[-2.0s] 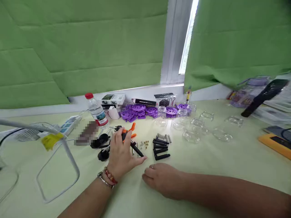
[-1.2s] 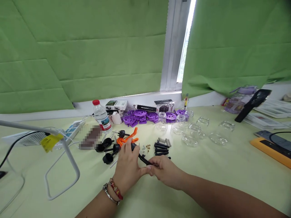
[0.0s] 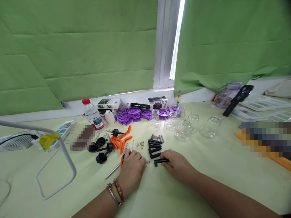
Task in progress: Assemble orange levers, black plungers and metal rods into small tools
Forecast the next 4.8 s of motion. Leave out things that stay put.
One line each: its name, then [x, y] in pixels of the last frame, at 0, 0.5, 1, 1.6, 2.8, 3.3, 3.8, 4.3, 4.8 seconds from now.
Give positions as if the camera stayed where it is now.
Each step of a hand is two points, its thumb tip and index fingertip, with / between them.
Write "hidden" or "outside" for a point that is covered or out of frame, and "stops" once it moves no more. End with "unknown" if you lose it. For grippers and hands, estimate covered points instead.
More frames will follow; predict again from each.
orange lever: [122, 162] [122, 162] [121, 164] [121, 166] [121, 166] [121, 166] [121, 166] [121, 166] [122, 170]
small metal spring: [148, 162] [144, 158] hidden hidden hidden hidden hidden hidden hidden
left hand: [144, 162]/[144, 168] [139, 159]/[144, 164] [142, 157]/[144, 150] [151, 170]/[159, 164] [151, 168]/[156, 166] [150, 168]/[155, 165] [150, 169]/[155, 166] [118, 145]/[118, 151] [122, 161]/[122, 171]
right hand: [165, 163]/[162, 162] [150, 162]/[148, 163] [149, 149]/[142, 141] [156, 133]/[156, 129] [179, 147]/[177, 149] [162, 138]/[161, 140] [160, 135]/[160, 132] [162, 135]/[162, 135] [150, 146]/[149, 144]

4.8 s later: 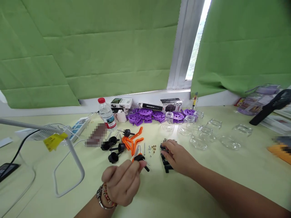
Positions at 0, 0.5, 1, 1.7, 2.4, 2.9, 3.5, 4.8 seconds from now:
black plunger head with metal rod: [140, 159] [139, 159] [141, 162] [143, 180] [137, 147] [163, 133] [140, 134] hidden
orange lever: [133, 172] [134, 176] [135, 166] [136, 174] [133, 158] [133, 145] [133, 144] [125, 148]
left hand: [136, 165]/[137, 176] [143, 160]/[136, 158] [140, 167]/[141, 166] [139, 189]/[146, 182] [142, 154]/[142, 144] [137, 147]/[134, 139] [129, 141]/[131, 140] [119, 151]/[122, 152]
right hand: [164, 150]/[162, 148] [147, 167]/[154, 174] [147, 167]/[151, 169] [146, 153]/[153, 159] [145, 140]/[142, 148] [163, 131]/[164, 132] [140, 140]/[139, 130] [180, 179]/[176, 178]

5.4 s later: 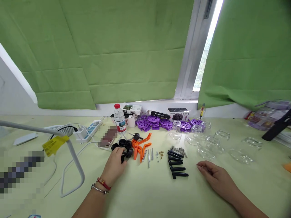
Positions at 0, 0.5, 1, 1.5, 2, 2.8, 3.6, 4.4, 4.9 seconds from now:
black plunger head with metal rod: [124, 156] [121, 158] [127, 174] [146, 172] [140, 160] [139, 154] [150, 152] [151, 156] [152, 156]
small brass nut: hidden hidden hidden hidden hidden hidden [176, 150] [177, 157] [177, 156]
left hand: [124, 160]/[127, 150] [121, 159]/[125, 150] [129, 160]/[131, 168] [154, 172]/[152, 167] [145, 159]/[144, 157] [143, 154]/[141, 147] [159, 152]/[152, 149] [159, 155]/[155, 154] [158, 155]/[156, 156]
right hand: [198, 167]/[197, 169] [198, 166]/[197, 169] [197, 162]/[197, 166] [196, 162]/[196, 166] [186, 167]/[183, 166] [168, 151]/[164, 154] [177, 149]/[178, 151] [177, 157]/[177, 155] [177, 156]/[177, 155]

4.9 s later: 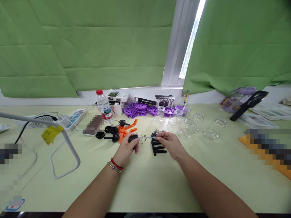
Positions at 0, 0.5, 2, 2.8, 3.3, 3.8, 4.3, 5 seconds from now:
right hand: [156, 137]/[157, 137] [157, 136]/[157, 138] [156, 137]/[156, 139] [156, 134]/[157, 143] [156, 138]/[156, 138] [156, 136]/[157, 141] [156, 136]/[157, 142] [156, 137]/[156, 139]

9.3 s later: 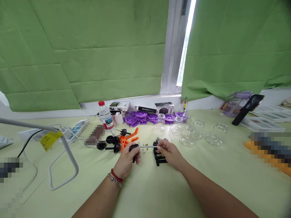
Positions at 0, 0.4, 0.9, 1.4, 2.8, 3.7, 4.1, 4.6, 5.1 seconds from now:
black plunger head with metal rod: [134, 148] [134, 149] [134, 149] [119, 153] [80, 175] stops
black plunger head with metal rod: [124, 132] [124, 132] [124, 132] [124, 132] [125, 132] [128, 141] [128, 143] [130, 144] [136, 150]
left hand: [140, 146]/[138, 148] [140, 146]/[138, 148] [140, 146]/[139, 149] [127, 152]/[125, 153] [128, 134]/[127, 131] [128, 147]/[129, 135] [133, 141]/[130, 137] [136, 142]/[135, 141] [142, 146]/[141, 149]
right hand: [157, 147]/[158, 148] [158, 148]/[158, 150] [158, 148]/[159, 151] [157, 148]/[157, 150] [158, 146]/[159, 152] [150, 150]/[147, 150] [149, 149]/[147, 152] [156, 142]/[157, 142] [159, 146]/[159, 145]

